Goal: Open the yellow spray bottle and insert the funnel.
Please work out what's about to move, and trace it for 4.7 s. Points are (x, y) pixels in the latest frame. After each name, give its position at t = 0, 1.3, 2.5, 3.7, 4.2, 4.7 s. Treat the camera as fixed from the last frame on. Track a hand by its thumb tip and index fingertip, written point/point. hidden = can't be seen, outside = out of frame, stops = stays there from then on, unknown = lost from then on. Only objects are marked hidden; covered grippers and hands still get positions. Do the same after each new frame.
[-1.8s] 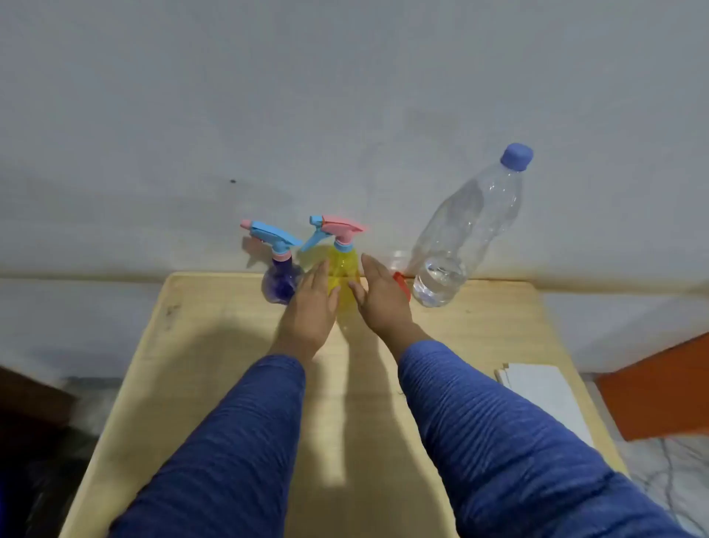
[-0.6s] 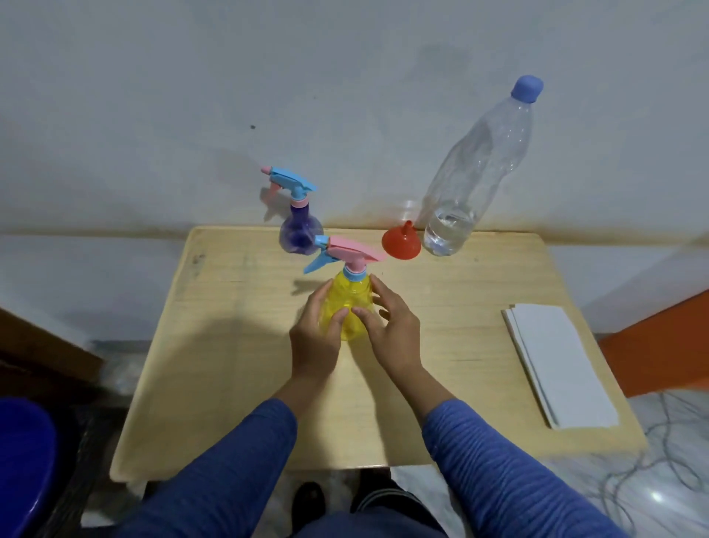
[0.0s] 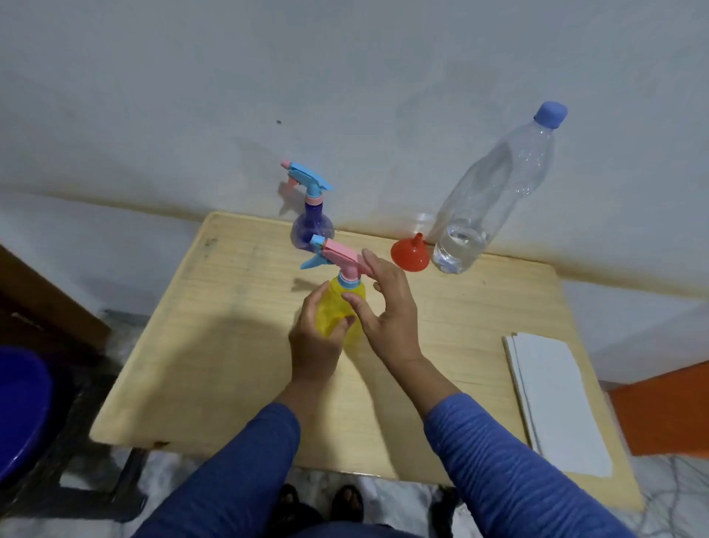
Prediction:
pink spray nozzle with blue trigger: (341, 258) (345, 274) (361, 273) (343, 163) (379, 283) (379, 292)
right hand: (348, 291)/(366, 250) (345, 295)/(342, 249) (355, 287)/(345, 231) (352, 185)/(345, 134) (381, 297)/(386, 265) (405, 266)/(425, 235)

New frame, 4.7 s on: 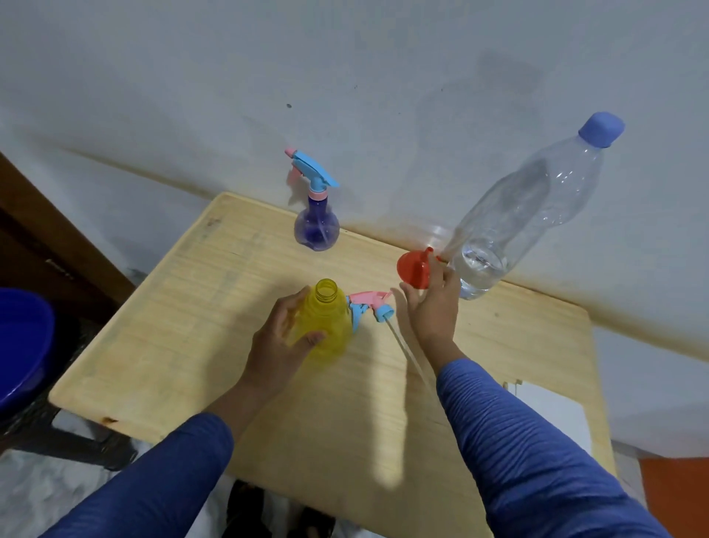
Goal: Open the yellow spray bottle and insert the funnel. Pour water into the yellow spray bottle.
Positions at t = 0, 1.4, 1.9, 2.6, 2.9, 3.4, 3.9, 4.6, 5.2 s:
yellow spray bottle body: (322, 323) (322, 322) (313, 326) (305, 330) (308, 330) (310, 331) (309, 333) (308, 319) (308, 319)
red funnel: (415, 267) (421, 287) (364, 235) (318, 259) (329, 257) (330, 266) (321, 278) stops
left hand: (327, 331)/(310, 290) (327, 329)/(308, 290) (323, 335)/(310, 290) (322, 333)/(308, 292) (323, 332)/(308, 290) (325, 331)/(308, 291) (324, 329)/(307, 288) (279, 317)/(275, 282) (379, 145)/(372, 113)
right hand: (404, 282)/(432, 252) (413, 307)/(439, 267) (356, 255)/(396, 226) (326, 291)/(347, 272) (337, 290)/(364, 269) (342, 292)/(362, 272) (341, 311)/(355, 264) (388, 326)/(408, 302) (526, 222)/(576, 187)

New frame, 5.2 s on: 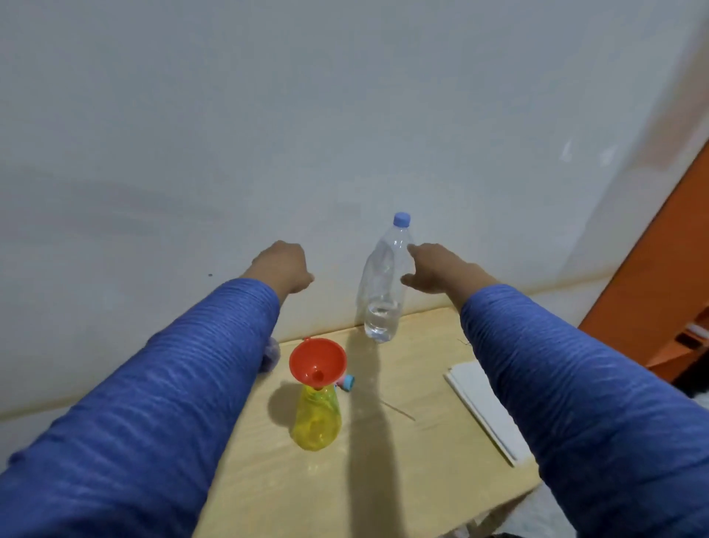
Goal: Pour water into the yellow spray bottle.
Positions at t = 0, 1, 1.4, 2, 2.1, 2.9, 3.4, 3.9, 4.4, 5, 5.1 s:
large clear plastic water bottle: (388, 283) (396, 281) (400, 286) (435, 350) (439, 354) (440, 341) (439, 341) (442, 342) (440, 339) stops
blue bottle cap: (402, 220) (403, 220) (413, 226) (461, 275) (467, 278) (465, 266) (458, 267) (489, 261) (505, 397) (503, 419) (503, 419)
left hand: (309, 273)/(292, 258) (412, 244)/(386, 210) (419, 264)/(400, 225) (461, 322)/(435, 270) (466, 327)/(440, 273) (461, 314)/(435, 266) (457, 315)/(430, 267) (461, 321)/(438, 270) (458, 321)/(438, 271) stops
right hand: (402, 275)/(409, 250) (399, 232)/(395, 206) (408, 235)/(403, 218) (454, 284)/(450, 262) (459, 289)/(456, 267) (447, 268)/(446, 255) (453, 271)/(445, 250) (475, 270)/(475, 247) (494, 401)/(497, 388) (476, 353)/(486, 327) (465, 326)/(477, 293)

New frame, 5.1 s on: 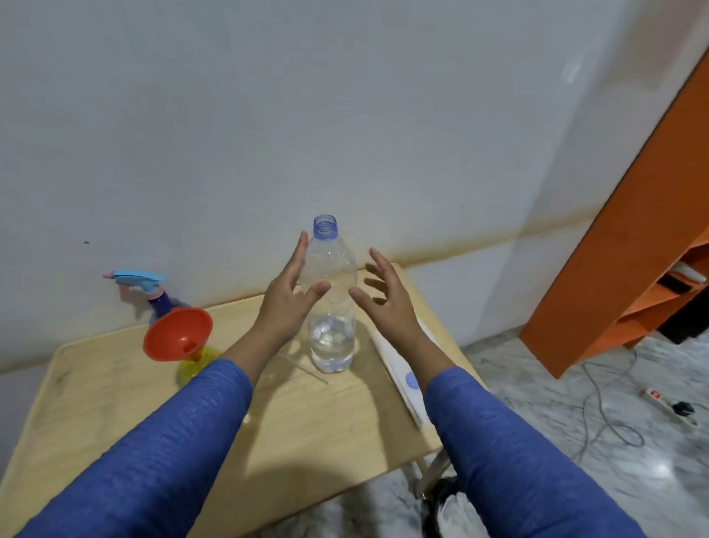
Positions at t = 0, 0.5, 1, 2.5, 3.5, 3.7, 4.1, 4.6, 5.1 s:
yellow spray bottle body: (197, 367) (197, 367) (209, 385) (212, 375) (213, 376) (212, 376) (212, 379) stops
large clear plastic water bottle: (330, 297) (327, 298) (297, 320) (316, 293) (313, 288) (316, 294) (303, 296) (308, 283) (306, 286)
left hand: (332, 279)/(306, 229) (304, 283)/(291, 260) (233, 386)/(180, 393) (219, 368)/(180, 365) (220, 367)/(182, 365) (220, 368)/(182, 366) (221, 367)/(182, 365) (222, 372)/(188, 370) (223, 380)/(186, 370)
right hand: (347, 288)/(368, 249) (308, 310)/(334, 231) (276, 324)/(254, 249) (282, 319)/(217, 293) (286, 309)/(218, 285) (279, 316)/(214, 278) (279, 299)/(250, 231) (289, 290)/(314, 218) (297, 294)/(348, 254)

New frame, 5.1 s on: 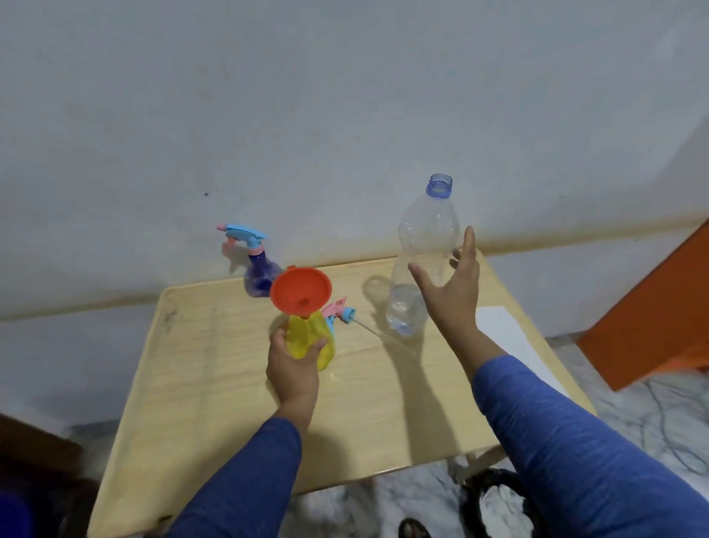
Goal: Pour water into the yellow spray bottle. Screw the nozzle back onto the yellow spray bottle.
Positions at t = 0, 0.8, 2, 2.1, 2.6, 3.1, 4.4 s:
red funnel: (300, 292) (299, 289) (301, 284) (300, 285) (301, 288) (303, 287) (302, 308)
left hand: (326, 338)/(290, 325) (313, 336)/(290, 314) (312, 336)/(291, 316) (312, 335)/(291, 316) (313, 336)/(291, 316) (313, 337)/(290, 318) (318, 334)/(291, 310)
right hand: (413, 264)/(469, 229) (307, 315)/(316, 289) (308, 308)/(317, 285) (308, 311)/(315, 286) (313, 308)/(317, 289) (316, 306)/(316, 295) (317, 304)/(314, 286)

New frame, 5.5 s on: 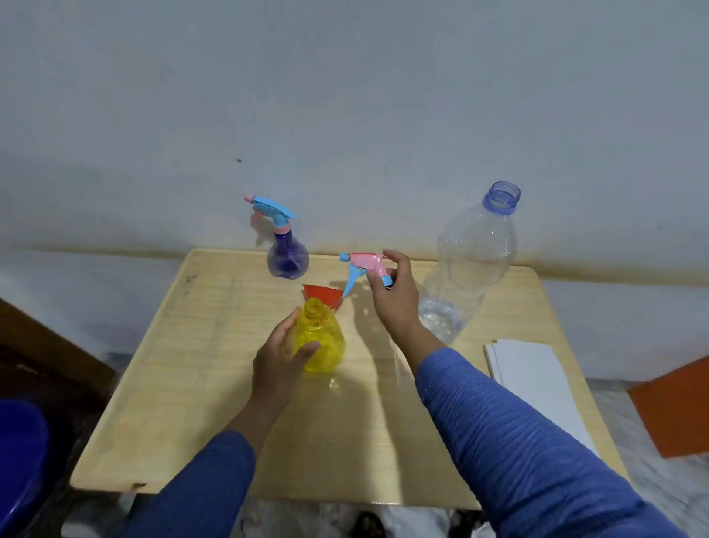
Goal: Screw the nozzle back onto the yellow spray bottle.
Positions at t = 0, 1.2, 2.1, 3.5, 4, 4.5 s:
pink spray nozzle with blue trigger: (367, 266) (294, 270) (285, 292) (301, 292) stops
right hand: (372, 272)/(383, 253) (306, 291)/(327, 234) (304, 312)/(314, 251) (304, 320)/(302, 275) (294, 321)/(301, 274) (304, 320)/(303, 272)

